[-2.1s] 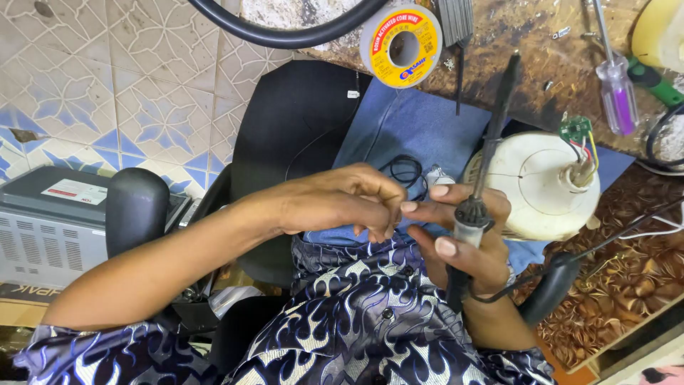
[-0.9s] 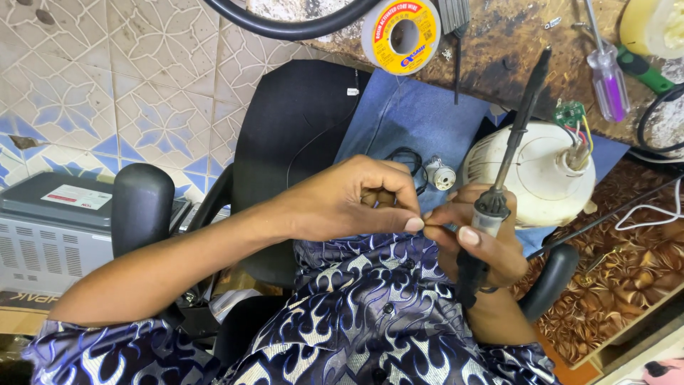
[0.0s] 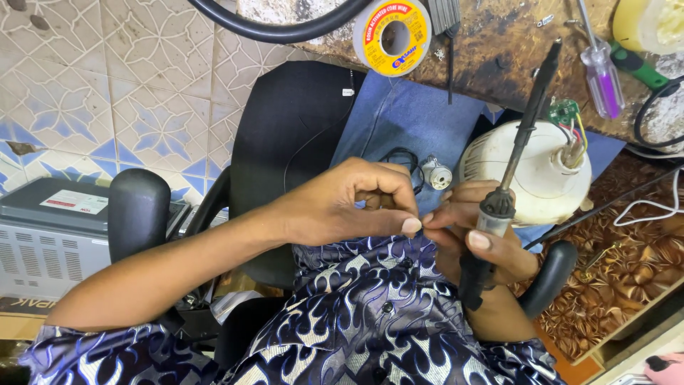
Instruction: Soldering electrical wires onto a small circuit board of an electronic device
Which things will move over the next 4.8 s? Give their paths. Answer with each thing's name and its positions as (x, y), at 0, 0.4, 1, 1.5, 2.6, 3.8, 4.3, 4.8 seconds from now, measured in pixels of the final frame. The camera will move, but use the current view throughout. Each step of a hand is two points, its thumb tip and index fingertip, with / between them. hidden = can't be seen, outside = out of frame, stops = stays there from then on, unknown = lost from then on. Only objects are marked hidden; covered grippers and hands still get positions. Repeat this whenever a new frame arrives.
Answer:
soldering iron: (499, 200) (494, 200) (511, 199) (501, 196) (493, 199) (490, 202) (484, 202) (495, 223)
thin black cable: (404, 163) (407, 161) (408, 162) (407, 163) (406, 162) (406, 160) (406, 160) (394, 173)
left hand: (417, 227)/(416, 230) (419, 222)/(415, 224) (419, 216)/(412, 222) (421, 223)/(416, 228) (421, 222)/(415, 226) (419, 216)/(415, 226) (421, 217)/(413, 223) (395, 152)/(392, 162)
right hand: (426, 222)/(457, 233) (433, 226)/(471, 230) (420, 224)/(476, 229) (425, 214)/(457, 225) (423, 216)/(458, 221) (426, 219)/(450, 231) (427, 223)/(442, 230) (499, 279)/(515, 259)

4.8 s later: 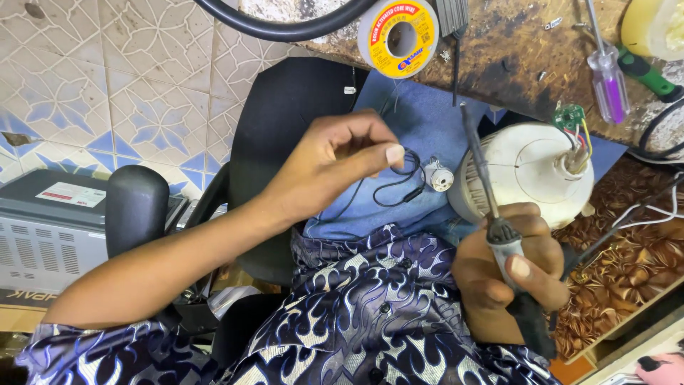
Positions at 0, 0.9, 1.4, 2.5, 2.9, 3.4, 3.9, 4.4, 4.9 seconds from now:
soldering iron: (500, 229) (466, 204) (503, 182) (478, 190) (500, 206) (495, 203) (488, 192) (507, 196) (497, 196)
thin black cable: (400, 176) (397, 168) (411, 172) (408, 167) stops
left hand: (401, 155)/(398, 165) (380, 120)/(380, 133) (407, 190)/(401, 201) (415, 217)/(400, 222) (413, 213)/(403, 220) (414, 222)/(411, 226) (414, 218)/(407, 222) stops
right hand: (504, 286)/(519, 265) (491, 238)/(508, 230) (426, 218)/(486, 220) (443, 223)/(465, 221) (427, 221)/(475, 245) (427, 217)/(446, 223) (433, 217)/(460, 220) (419, 216)/(473, 222) (427, 218)/(461, 221)

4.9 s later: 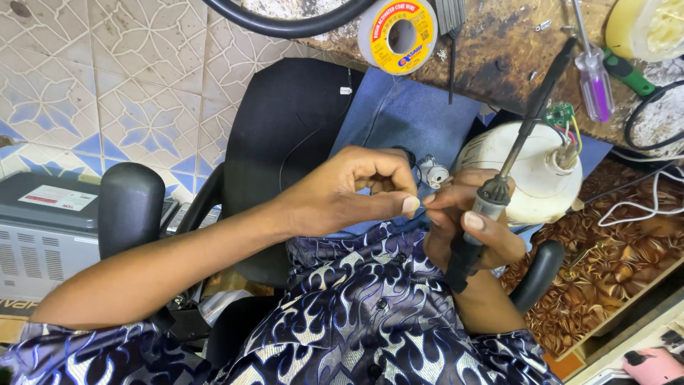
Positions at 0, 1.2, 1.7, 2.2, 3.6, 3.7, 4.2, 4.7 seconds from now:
soldering iron: (496, 189) (506, 221) (468, 199) (467, 198) stops
thin black cable: (409, 160) (395, 166) stops
left hand: (417, 206)/(414, 213) (388, 129)/(385, 139) (377, 113)/(380, 123) stops
right hand: (427, 211)/(461, 214) (496, 256)/(515, 251) (493, 235)/(508, 222) (492, 232)/(507, 218) (488, 229)/(500, 216) (487, 228)/(499, 215) (485, 231)/(499, 215) (485, 232)/(505, 221)

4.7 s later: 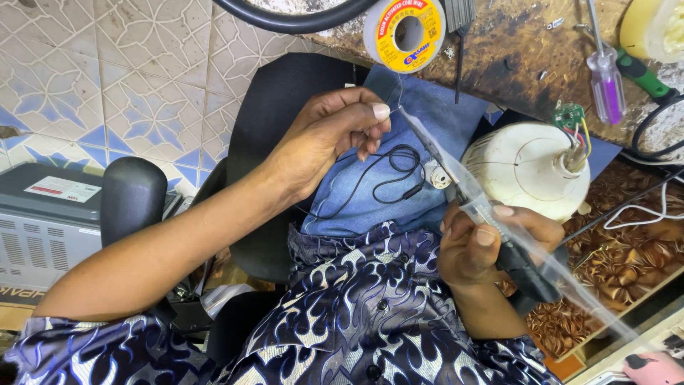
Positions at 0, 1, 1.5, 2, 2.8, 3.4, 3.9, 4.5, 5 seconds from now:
soldering iron: (468, 195) (531, 237) (518, 234) (514, 232) (515, 229) (510, 224) (477, 196) (474, 191) (473, 190)
thin black cable: (400, 165) (408, 172) (412, 173) (411, 174) (412, 173) (402, 170) stops
left hand: (384, 111)/(385, 125) (406, 158)/(394, 168) (406, 160)/(396, 169) (406, 160)/(394, 169) (406, 161)/(394, 171) (396, 144)/(388, 152) (385, 117)/(379, 129) (382, 111)/(383, 124) (383, 112)/(383, 123)
right hand: (490, 233)/(510, 222) (579, 281)/(571, 256) (570, 270)/(565, 252) (565, 269)/(559, 247) (567, 267)/(564, 246) (557, 262)/(556, 241) (515, 230)/(519, 217) (508, 225)/(512, 211) (505, 227)/(511, 210)

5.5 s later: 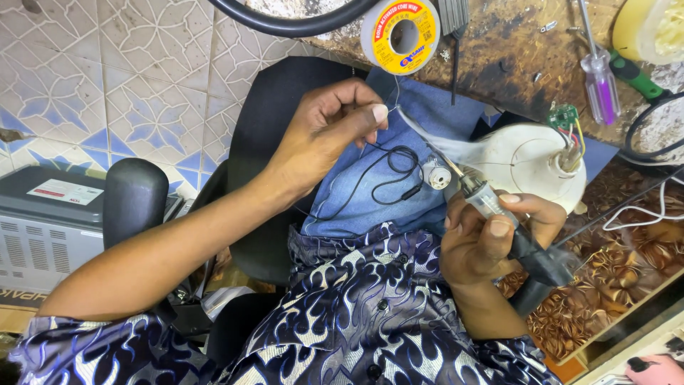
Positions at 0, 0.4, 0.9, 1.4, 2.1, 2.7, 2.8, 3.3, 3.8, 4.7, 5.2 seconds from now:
soldering iron: (472, 187) (473, 189) (471, 189) (471, 188) (476, 192) (475, 191) (473, 190) (467, 188) (472, 186) (500, 208) (516, 199)
left hand: (383, 113)/(383, 122) (383, 114)/(382, 121) (383, 112)/(379, 122) (384, 111)/(379, 120) (384, 112)/(380, 121) (383, 119)/(376, 130) (382, 120)/(376, 131) (383, 121)/(376, 132) (383, 121)/(377, 132) (394, 137)/(384, 141) (390, 122)/(385, 131)
right hand: (504, 223)/(510, 207) (505, 223)/(511, 208) (505, 223)/(508, 208) (503, 223)/(508, 206) (509, 227)/(514, 213) (508, 229)/(514, 212) (505, 227)/(510, 211) (496, 222)/(503, 207) (504, 224)/(509, 208) (536, 246)/(540, 231) (518, 251)/(545, 225)

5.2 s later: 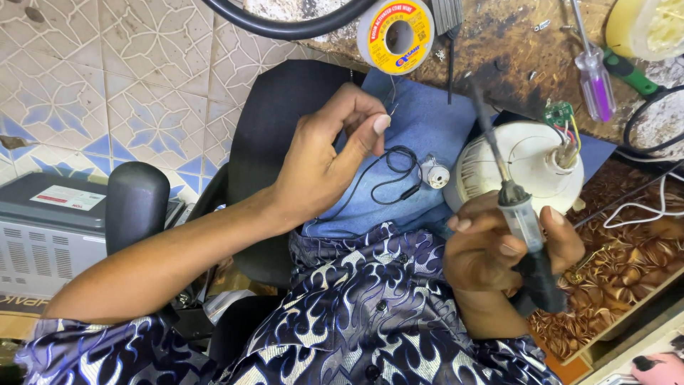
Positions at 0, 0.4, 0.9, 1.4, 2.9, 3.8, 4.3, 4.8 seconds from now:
soldering iron: (512, 195) (487, 170) (475, 157) (478, 156) (509, 200) (461, 190) (458, 188) (456, 186)
left hand: (386, 121)/(382, 130) (388, 124)/(383, 135) (393, 136)/(394, 147) (416, 177)/(413, 165) (392, 130)/(393, 129) (374, 105)/(375, 110) stops
right hand: (516, 246)/(542, 221) (425, 190)/(463, 198) (425, 180)/(459, 189) (425, 176)/(460, 184) (499, 227)/(479, 212) (480, 223)/(480, 208) (478, 227)/(482, 206) (475, 227)/(479, 206)

